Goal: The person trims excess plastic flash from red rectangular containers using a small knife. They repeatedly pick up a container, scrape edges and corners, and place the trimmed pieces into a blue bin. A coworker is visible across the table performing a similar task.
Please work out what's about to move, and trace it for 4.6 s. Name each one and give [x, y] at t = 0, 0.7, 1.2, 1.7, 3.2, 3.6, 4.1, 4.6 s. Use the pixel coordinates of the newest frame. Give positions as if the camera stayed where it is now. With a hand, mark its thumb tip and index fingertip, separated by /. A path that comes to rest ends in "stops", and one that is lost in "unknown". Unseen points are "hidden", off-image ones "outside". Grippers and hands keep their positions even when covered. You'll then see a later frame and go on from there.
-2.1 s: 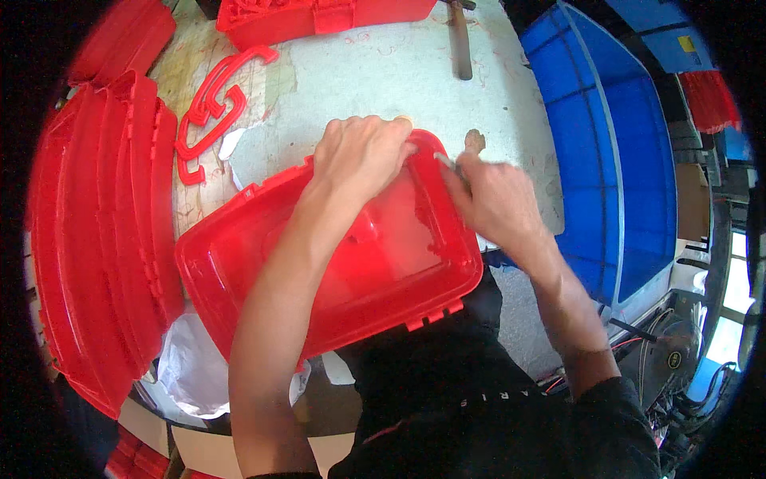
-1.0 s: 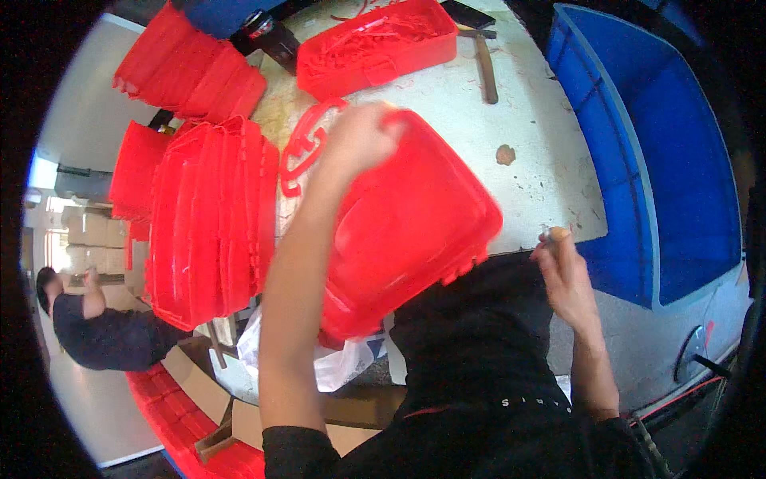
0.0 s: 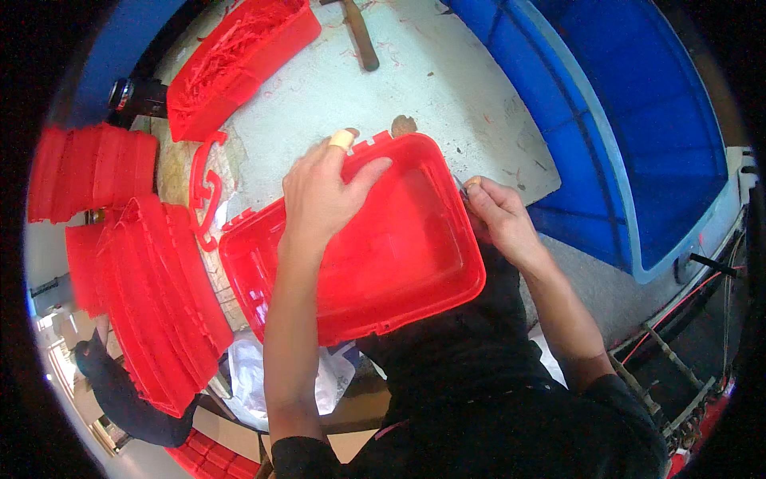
large red plastic toolbox lid: [359, 239] [362, 246] [363, 245] [372, 245] [367, 236] [353, 228] [343, 226] [342, 252]
small knife with yellowish handle: [467, 193] [478, 220] [497, 226] [486, 181] [501, 236] [478, 264] [489, 198] [490, 164]
left hand: [367, 160]/[344, 140] [378, 155]/[347, 144] [382, 156]/[352, 144] [378, 149]/[355, 138] [381, 150]/[353, 136] [354, 161]/[331, 138] [350, 172]/[323, 167] [332, 194]/[321, 184]
right hand: [469, 184]/[464, 210] [480, 220]/[478, 241] [505, 238]/[505, 239] [492, 186]/[502, 192] [482, 249]/[489, 247] [478, 280]/[474, 253] [480, 165]/[470, 178] [489, 178]/[486, 162]

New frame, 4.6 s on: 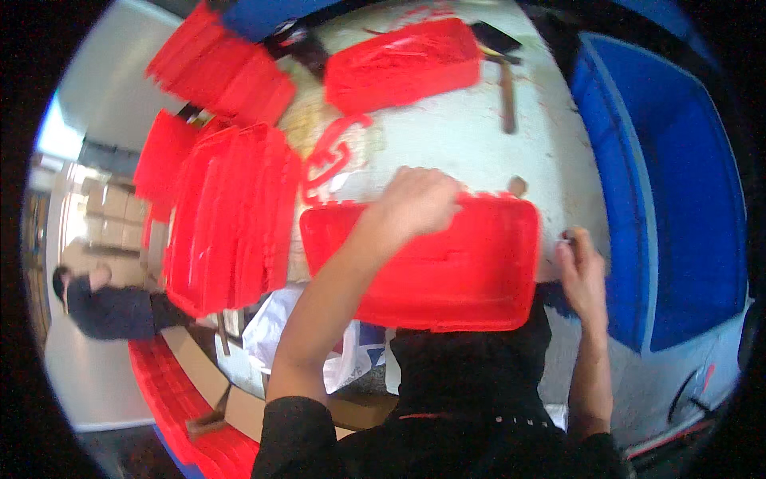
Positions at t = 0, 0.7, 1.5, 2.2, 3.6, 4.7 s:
large red plastic toolbox lid: [421, 261] [477, 209] [445, 225] [445, 225] [454, 270] [458, 267]
small knife with yellowish handle: [566, 238] [572, 181] [574, 197] stops
red plastic carry handle: [328, 174] [328, 174] [305, 161] [442, 340] [551, 222] [480, 244]
left hand: [453, 209]/[446, 198] [453, 277]/[462, 257] [310, 201]/[302, 195] [423, 324]/[412, 303] [363, 222]/[361, 214] [385, 158]/[384, 165]
right hand: [562, 248]/[564, 236] [574, 189]/[570, 178] [395, 259]/[391, 235] [479, 330]/[464, 317] [546, 231]/[546, 224] [476, 224]/[463, 232]

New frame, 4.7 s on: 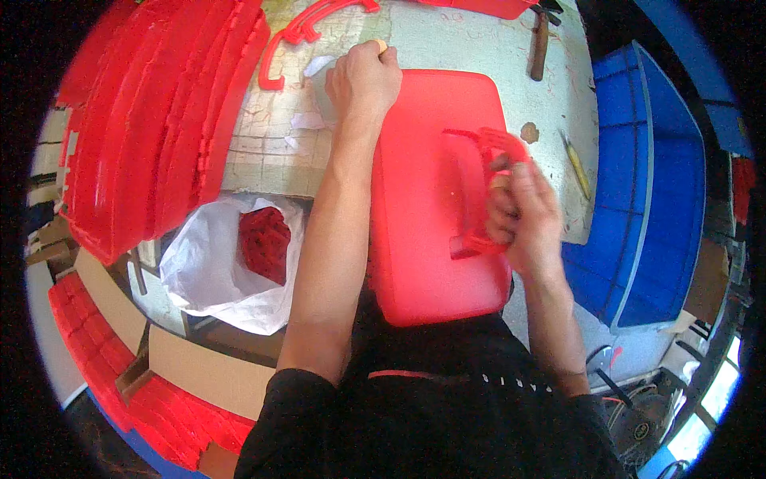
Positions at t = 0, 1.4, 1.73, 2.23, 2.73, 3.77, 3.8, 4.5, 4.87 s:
large red plastic toolbox lid: [440, 198] [453, 195] [444, 197] [450, 195] [447, 197] [442, 194] [441, 193] [431, 191] [424, 182]
small knife with yellowish handle: [576, 165] [576, 165] [576, 165] [576, 165] [576, 165] [576, 165] [576, 165] [574, 156] [568, 188]
red plastic carry handle: [515, 186] [592, 196] [509, 207] [471, 209] [515, 210] [491, 207] [494, 206] [466, 186] [490, 183]
left hand: [396, 51]/[387, 59] [418, 81]/[395, 87] [419, 78]/[404, 78] [430, 81]/[407, 80] [431, 84]/[411, 82] [424, 91]/[405, 86] [423, 89]/[404, 85] [339, 228]/[351, 228] [380, 239]/[378, 200]
right hand: [518, 163]/[495, 166] [582, 160]/[567, 165] [494, 184]/[485, 184] [447, 208]/[453, 184] [495, 174]/[490, 169] [455, 154]/[460, 139] [456, 153]/[462, 136] [573, 163]/[584, 147] [565, 193]/[570, 184]

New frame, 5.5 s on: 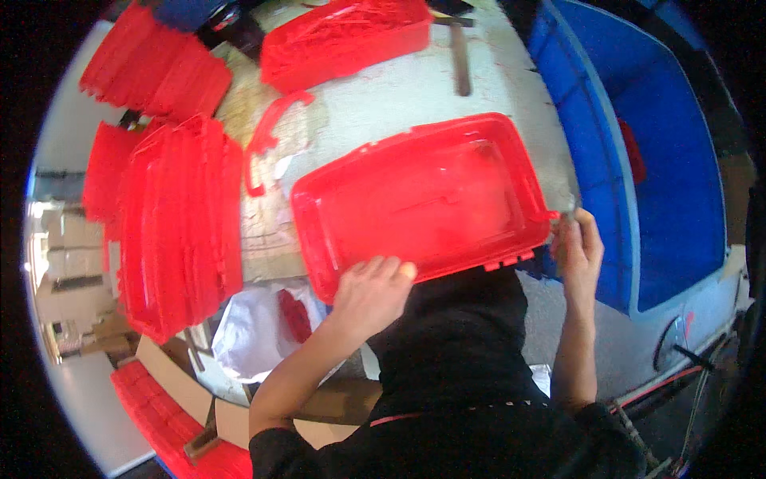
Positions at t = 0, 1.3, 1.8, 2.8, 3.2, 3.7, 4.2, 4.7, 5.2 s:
large red plastic toolbox lid: [419, 204] [420, 196] [427, 194] [353, 150] [410, 226] [434, 246] [368, 355] [364, 248] [369, 274]
small knife with yellowish handle: [571, 216] [556, 164] [562, 180] [574, 191] [570, 172] [574, 168] [538, 219] [549, 225] [450, 263]
red plastic carry handle: hidden hidden hidden [421, 151] [436, 204] [478, 226] [360, 357] [411, 249] [427, 278]
left hand: [407, 285]/[402, 277] [310, 240]/[308, 220] [393, 279]/[388, 246] [289, 228]/[305, 203] [385, 300]/[398, 296] [479, 193]/[457, 194] [342, 318]/[339, 321] [304, 273]/[323, 243] [328, 301]/[351, 268]
right hand: [570, 218]/[562, 215] [551, 168]/[547, 160] [555, 194]/[559, 179] [526, 204]/[525, 186] [556, 195]/[565, 175] [570, 196]/[573, 175] [542, 235]/[543, 210] [547, 232]/[535, 234] [456, 264]/[462, 262]

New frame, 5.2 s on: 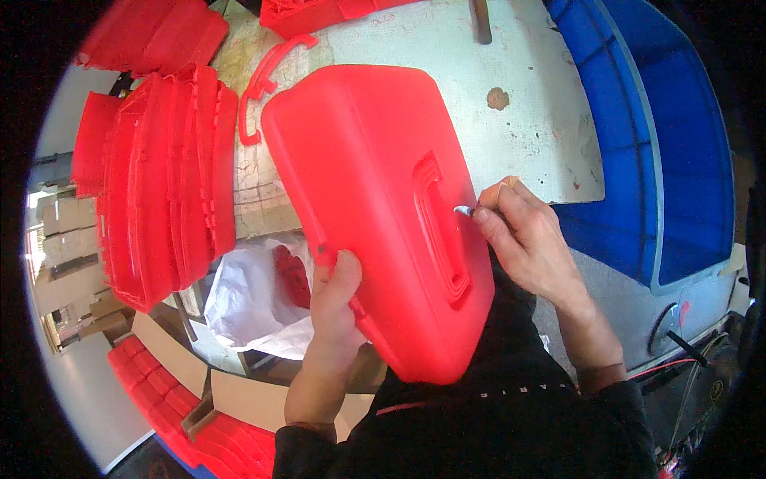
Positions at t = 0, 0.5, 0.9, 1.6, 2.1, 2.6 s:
large red plastic toolbox lid: [383, 218] [366, 211] [371, 212] [80, 143] [109, 165] [101, 201]
small knife with yellowish handle: [472, 212] [467, 220] [483, 270] [504, 146] stops
small red plastic container: [653, 127] [653, 127] [653, 127] [653, 127] [653, 127] [687, 73]
left hand: [332, 252]/[358, 215] [336, 255]/[363, 216] [333, 257]/[359, 219] [98, 170]/[88, 190] [109, 244]/[94, 235] [383, 166]/[378, 121]
right hand: [480, 212]/[484, 212] [472, 227]/[477, 225] [484, 270]/[489, 263] [606, 208]/[613, 174] [576, 128]/[577, 112] unknown

